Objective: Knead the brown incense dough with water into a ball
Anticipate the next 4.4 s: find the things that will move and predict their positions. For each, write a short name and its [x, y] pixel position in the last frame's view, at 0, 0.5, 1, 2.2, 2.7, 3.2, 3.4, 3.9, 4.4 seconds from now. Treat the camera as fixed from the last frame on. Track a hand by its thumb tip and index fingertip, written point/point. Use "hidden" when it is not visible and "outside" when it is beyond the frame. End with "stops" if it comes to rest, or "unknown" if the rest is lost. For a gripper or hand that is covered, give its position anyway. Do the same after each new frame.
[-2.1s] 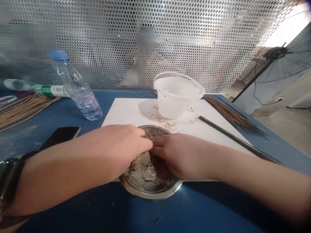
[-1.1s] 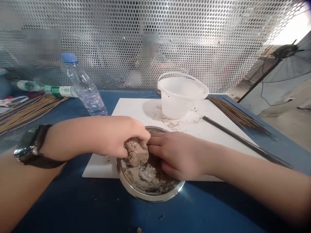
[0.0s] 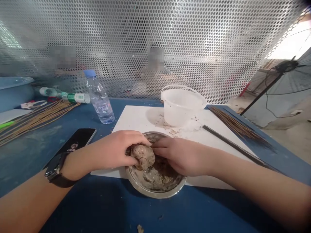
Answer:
right hand: [167, 161]/[153, 161] [172, 159]/[160, 163] [164, 155]/[156, 157] unknown

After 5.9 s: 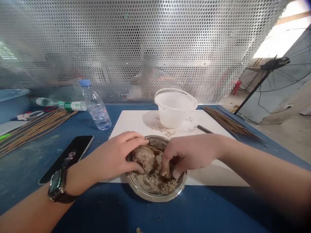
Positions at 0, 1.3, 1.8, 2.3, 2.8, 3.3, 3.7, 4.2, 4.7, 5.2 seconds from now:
brown incense dough lump: [144, 159] [152, 163] [153, 164] [152, 164] [151, 165] [149, 165] [150, 166] [151, 166] [149, 163] [152, 167]
left hand: [140, 167]/[147, 143] [151, 178]/[157, 155] [159, 162]/[159, 153] [158, 171]/[158, 155] [152, 178]/[153, 156] [146, 174]/[149, 158] [149, 176]/[150, 161] [147, 174]/[152, 158] [145, 172]/[149, 158] [147, 175]/[155, 163]
right hand: [177, 177]/[162, 177] [167, 162]/[163, 160] [165, 157]/[158, 154] [158, 162]/[159, 152] [159, 157]/[158, 154] [175, 169]/[176, 174] [160, 164]/[162, 166] [163, 162]/[168, 158] [170, 166]/[172, 171] [158, 162]/[155, 150]

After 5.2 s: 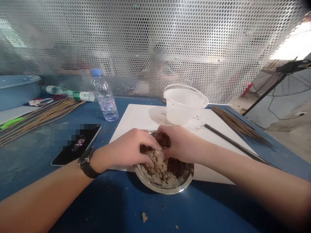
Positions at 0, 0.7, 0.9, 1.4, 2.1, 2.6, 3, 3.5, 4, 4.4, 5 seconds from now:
brown incense dough lump: [157, 159] [155, 154] [154, 154] [154, 156] [149, 152] [150, 152] [148, 154] stops
left hand: [153, 166]/[161, 155] [149, 158]/[156, 147] [147, 158]/[154, 146] [150, 159]/[155, 147] [145, 155]/[150, 146] [146, 156]/[149, 147] [144, 156]/[149, 146] [143, 155]/[150, 145] [144, 158]/[151, 146] stops
right hand: [163, 155]/[161, 143] [168, 176]/[178, 173] [174, 171]/[176, 175] [162, 150]/[156, 152] [165, 173]/[152, 163] [166, 176]/[154, 163] [163, 180]/[146, 156] [164, 179]/[148, 152] [165, 185]/[150, 166] [165, 185]/[148, 165] [165, 190]/[149, 161]

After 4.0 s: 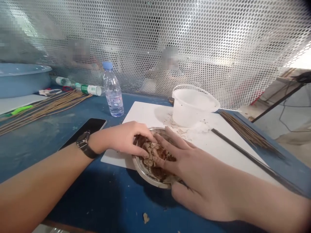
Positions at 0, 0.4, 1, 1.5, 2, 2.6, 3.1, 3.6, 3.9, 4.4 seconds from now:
left hand: [148, 156]/[155, 144] [150, 156]/[155, 146] [150, 155]/[155, 145] [150, 155]/[156, 145] [151, 155]/[157, 146] [150, 154]/[157, 146] [152, 155]/[157, 147] [148, 151]/[158, 149] [149, 155]/[150, 147] [146, 151]/[156, 146]
right hand: [170, 186]/[154, 165] [171, 186]/[152, 163] [170, 191]/[154, 160] [170, 177]/[162, 169] [169, 178]/[159, 164] [166, 172]/[157, 151] [170, 157]/[162, 154] [163, 185]/[159, 161] [168, 145]/[169, 149] [156, 158]/[162, 148]

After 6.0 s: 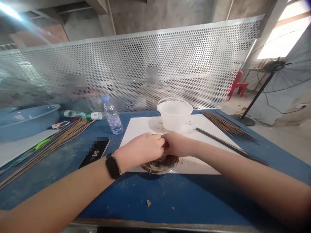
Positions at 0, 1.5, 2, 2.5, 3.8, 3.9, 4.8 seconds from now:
brown incense dough lump: [163, 151] [162, 151] [161, 149] [160, 152] [158, 151] [158, 153] [155, 149]
left hand: [153, 147]/[154, 152] [162, 155]/[158, 149] [162, 156]/[160, 140] [158, 159]/[157, 155] [154, 158]/[156, 147] [155, 158]/[157, 146] [157, 158]/[157, 145]

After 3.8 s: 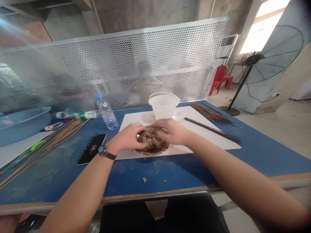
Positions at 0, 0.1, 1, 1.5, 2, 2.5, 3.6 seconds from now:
brown incense dough lump: [151, 138] [151, 139] [148, 137] [147, 140] [147, 137] [148, 136] [143, 140]
left hand: [147, 145]/[149, 136] [149, 144]/[150, 134] [150, 145]/[150, 134] [151, 150]/[153, 137] [150, 146]/[150, 136] [152, 147]/[154, 125] [144, 133]/[147, 123]
right hand: [158, 133]/[152, 132] [157, 137]/[149, 137] [154, 138]/[156, 141] [145, 156]/[153, 152] [150, 139]/[153, 140] [147, 144]/[144, 134] [146, 143]/[142, 128]

